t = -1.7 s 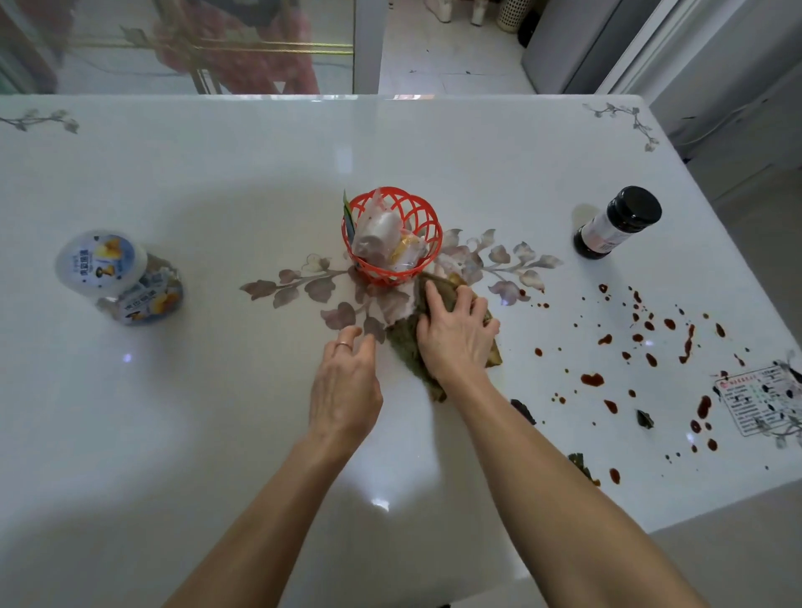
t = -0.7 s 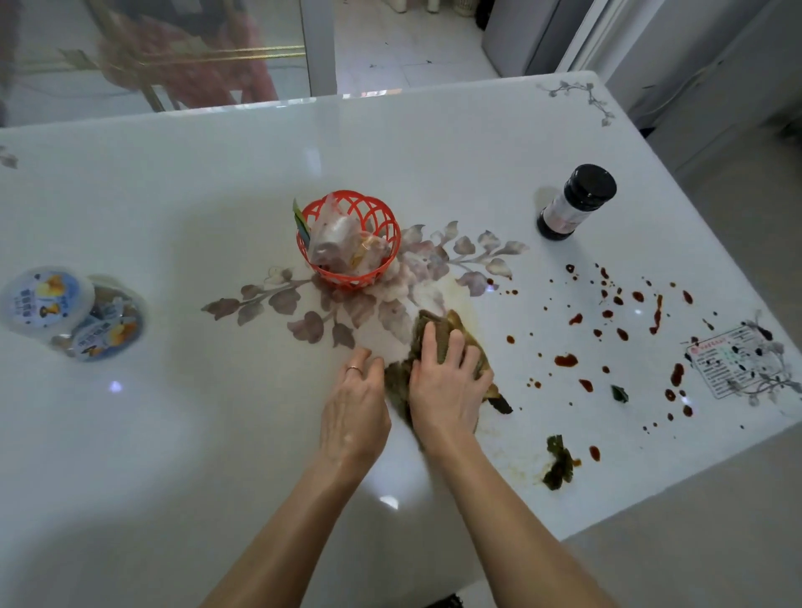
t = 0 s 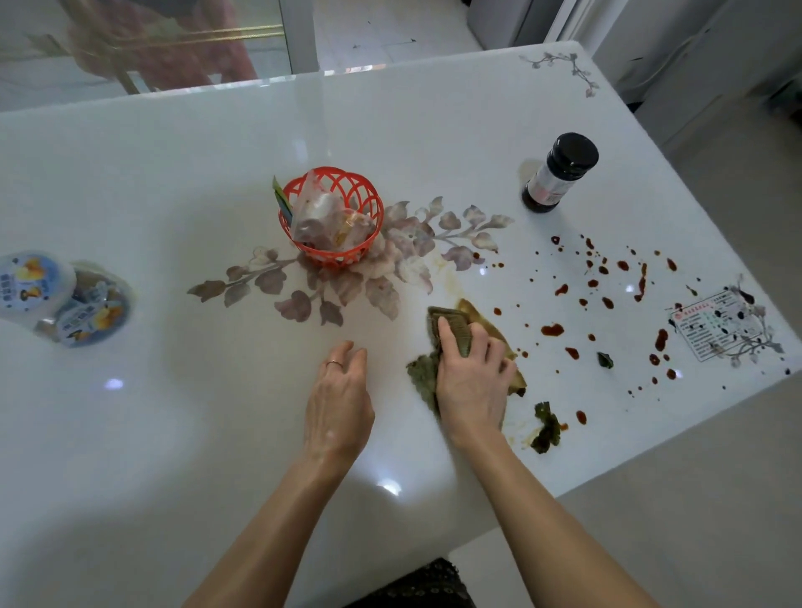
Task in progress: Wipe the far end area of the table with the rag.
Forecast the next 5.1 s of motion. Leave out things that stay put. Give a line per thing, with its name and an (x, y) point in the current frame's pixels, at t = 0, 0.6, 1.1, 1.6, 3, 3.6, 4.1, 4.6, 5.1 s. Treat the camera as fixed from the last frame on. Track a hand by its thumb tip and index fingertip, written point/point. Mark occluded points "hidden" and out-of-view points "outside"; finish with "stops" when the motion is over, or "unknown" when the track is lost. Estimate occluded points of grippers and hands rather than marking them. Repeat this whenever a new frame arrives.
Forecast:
olive green rag: (464, 360) (483, 422) (534, 410) (561, 415) (543, 424) (522, 403) (511, 386) (499, 372) (491, 349)
large dark green leaf scrap: (545, 427) (554, 430) (600, 416) (627, 410) (618, 407) stops
left hand: (346, 386)/(358, 351) (380, 399)/(394, 363) (395, 414)/(404, 371) (428, 434)/(423, 384) (432, 437)/(426, 396) (432, 440)/(427, 388) (436, 438)/(432, 383) (435, 429)/(432, 372) (426, 440)/(426, 392)
right hand: (447, 363)/(450, 322) (463, 422)/(453, 386) (515, 414)/(501, 377) (536, 429)/(522, 391) (515, 446)/(501, 405) (491, 421)/(480, 379) (480, 399)/(465, 360) (471, 380)/(461, 341) (469, 355)/(463, 317)

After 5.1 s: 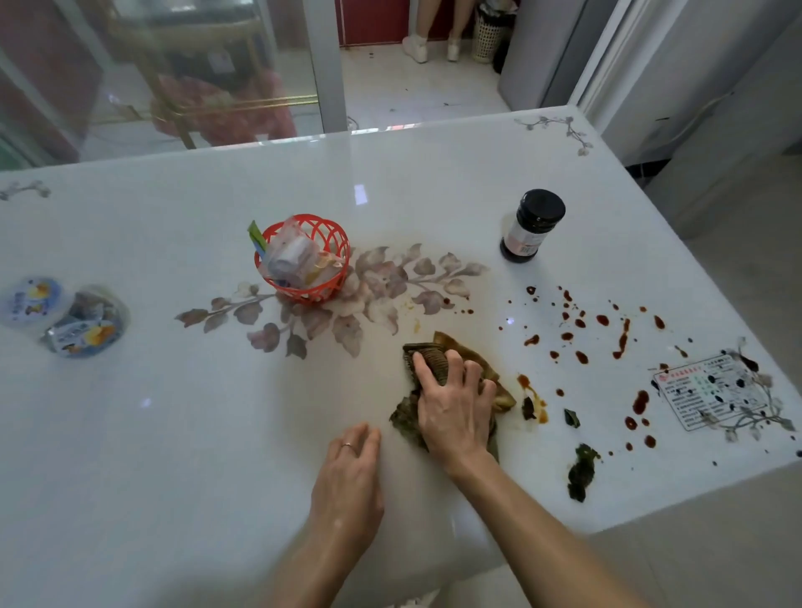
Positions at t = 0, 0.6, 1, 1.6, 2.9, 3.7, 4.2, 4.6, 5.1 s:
olive green rag: (450, 394) (434, 338) (407, 334) (439, 311) (494, 352) (512, 410) (543, 443) (571, 459) (610, 466)
large dark green leaf scrap: (581, 471) (581, 471) (581, 471) (581, 471) (581, 471) (581, 471) (596, 463) (625, 458) (664, 459)
left hand: (362, 480)/(373, 431) (352, 411)/(360, 374) (344, 385)/(347, 352) (355, 377)/(355, 344) (403, 400)/(411, 365) (417, 418)/(425, 377) (440, 426)/(449, 385) (437, 432)/(447, 387) (434, 434)/(445, 405)
right hand: (427, 398)/(424, 359) (418, 340)/(409, 304) (378, 346)/(374, 308) (417, 298)/(427, 269) (480, 342)/(495, 303) (484, 419)/(478, 373) (503, 443)/(499, 406) (542, 468)/(524, 428) (580, 476)/(561, 432)

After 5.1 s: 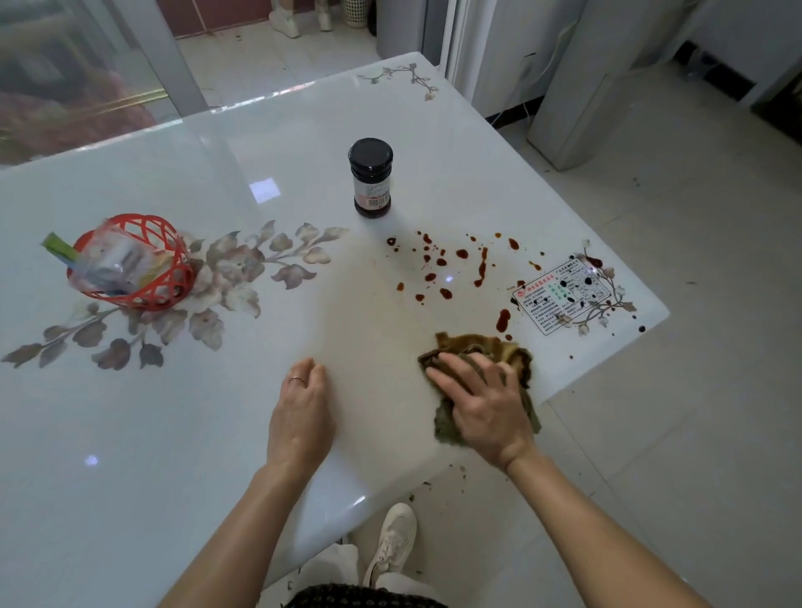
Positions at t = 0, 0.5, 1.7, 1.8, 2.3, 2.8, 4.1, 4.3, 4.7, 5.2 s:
olive green rag: (480, 386) (511, 373) (439, 345) (425, 338) (414, 324) (397, 291) (436, 261) (440, 269) (463, 278) (468, 295)
large dark green leaf scrap: (525, 366) (560, 367) (550, 369) stops
left hand: (305, 404)/(316, 373) (307, 404)/(316, 366) (304, 386)/(315, 371) (308, 379)/(318, 363) (319, 350)/(328, 319) (329, 322)/(336, 290) (334, 316)/(347, 291) (331, 324)/(347, 295) (333, 323)/(347, 293) (337, 319)/(345, 287)
right hand: (457, 403)/(435, 368) (489, 381)/(468, 353) (418, 360)/(393, 324) (402, 354)/(376, 319) (390, 336)/(371, 300) (373, 298)/(362, 262) (424, 251)/(429, 215) (427, 265)/(433, 227) (447, 274)/(457, 234) (454, 292)/(462, 252)

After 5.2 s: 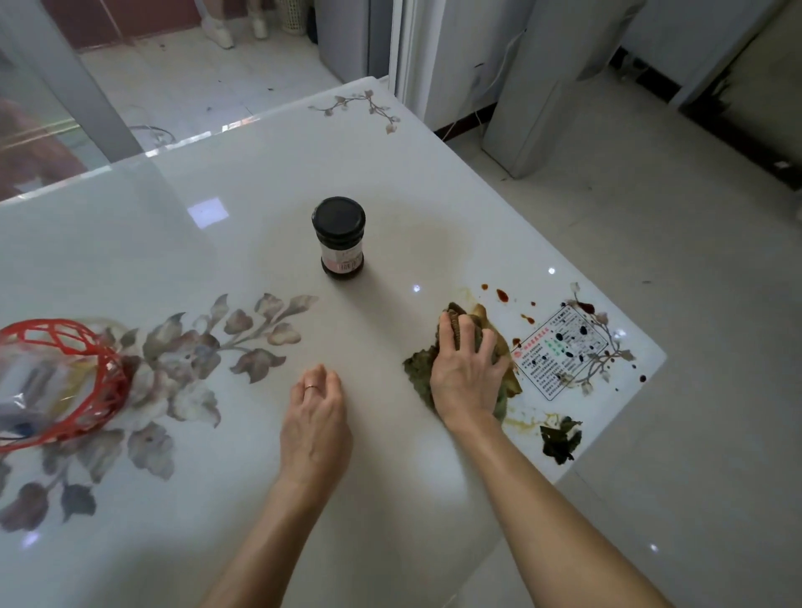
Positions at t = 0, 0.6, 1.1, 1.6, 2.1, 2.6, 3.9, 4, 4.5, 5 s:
olive green rag: (462, 361) (488, 379) (507, 430) (544, 417) (566, 423) (581, 414) (528, 353) (529, 351) (507, 347) (500, 310)
large dark green leaf scrap: (560, 439) (560, 439) (569, 437) (603, 432) (627, 412) (637, 399) (628, 392) stops
left hand: (318, 417)/(324, 371) (324, 413)/(325, 363) (333, 411)/(331, 364) (405, 425)/(404, 367) (439, 420)/(433, 365) (444, 422)/(434, 375) (453, 389)/(447, 364) (454, 373)/(449, 341) (454, 362)/(450, 339) (442, 363)/(447, 339)
right hand: (447, 359)/(451, 313) (471, 383)/(473, 335) (484, 442)/(467, 390) (524, 425)/(500, 387) (549, 444)/(515, 406) (566, 431)/(530, 400) (511, 371)/(479, 333) (513, 362)/(485, 323) (487, 371)/(463, 326) (484, 310)/(460, 271)

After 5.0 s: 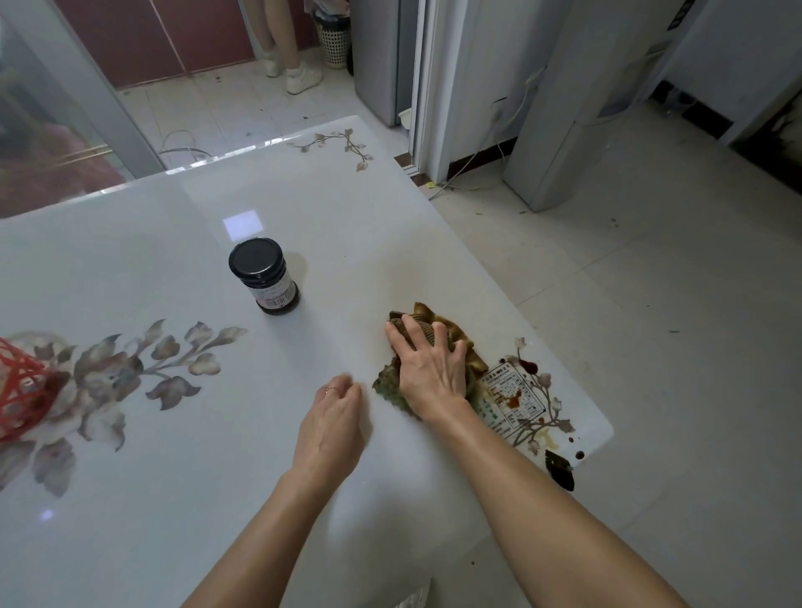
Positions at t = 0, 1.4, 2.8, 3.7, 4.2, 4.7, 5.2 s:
olive green rag: (429, 361) (462, 360) (467, 370) (492, 370) (520, 369) (522, 395) (533, 405)
left hand: (344, 413)/(360, 387) (354, 420)/(361, 382) (366, 417)/(363, 378) (364, 419)/(363, 382) (360, 423)/(360, 379) (358, 429)/(354, 385) (412, 435)/(408, 384)
right hand: (412, 359)/(391, 316) (443, 348)/(444, 309) (444, 363)/(444, 316) (466, 357)/(485, 329) (501, 337)/(525, 312) (501, 372)/(530, 345) (522, 370)/(557, 350)

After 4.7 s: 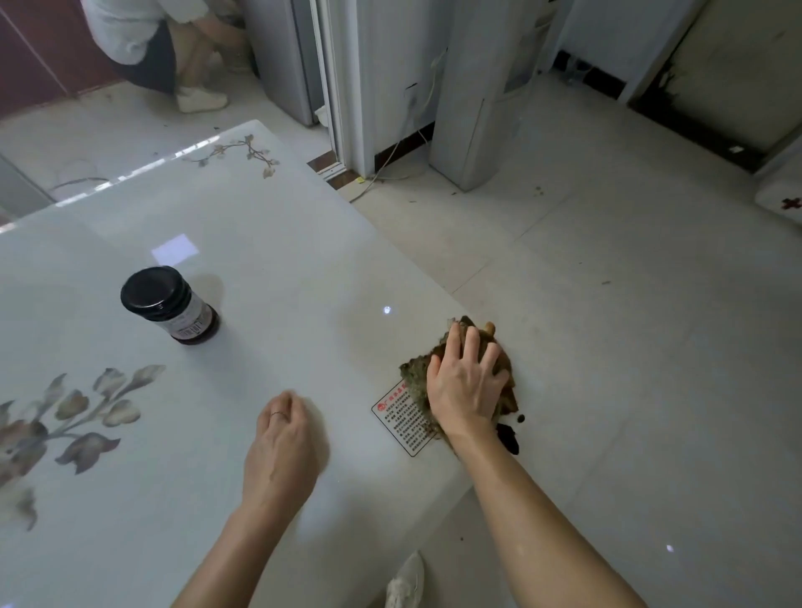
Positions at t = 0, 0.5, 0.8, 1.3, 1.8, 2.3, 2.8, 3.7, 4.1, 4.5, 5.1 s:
olive green rag: (460, 374) (472, 380) (480, 392) (500, 422) (466, 472) (458, 492) (422, 545) (412, 496) (411, 493) (445, 450) (390, 526)
left hand: (302, 444)/(292, 400) (354, 438)/(343, 388) (358, 452)/(345, 401) (362, 478)/(349, 445) (376, 472)/(357, 428) (382, 484)/(364, 436) (378, 514)/(371, 470) (302, 541)/(298, 485) (273, 561)/(273, 502) (275, 556)/(275, 499) (295, 559)/(295, 503)
right hand: (437, 355)/(461, 324) (456, 349)/(486, 324) (465, 361)/(495, 337) (499, 389)/(543, 379) (478, 432)/(515, 427) (468, 448)/(503, 440) (434, 489)/(462, 473) (402, 493)/(402, 459) (407, 481)/(405, 449) (430, 447)/(439, 419) (379, 534)/(375, 504)

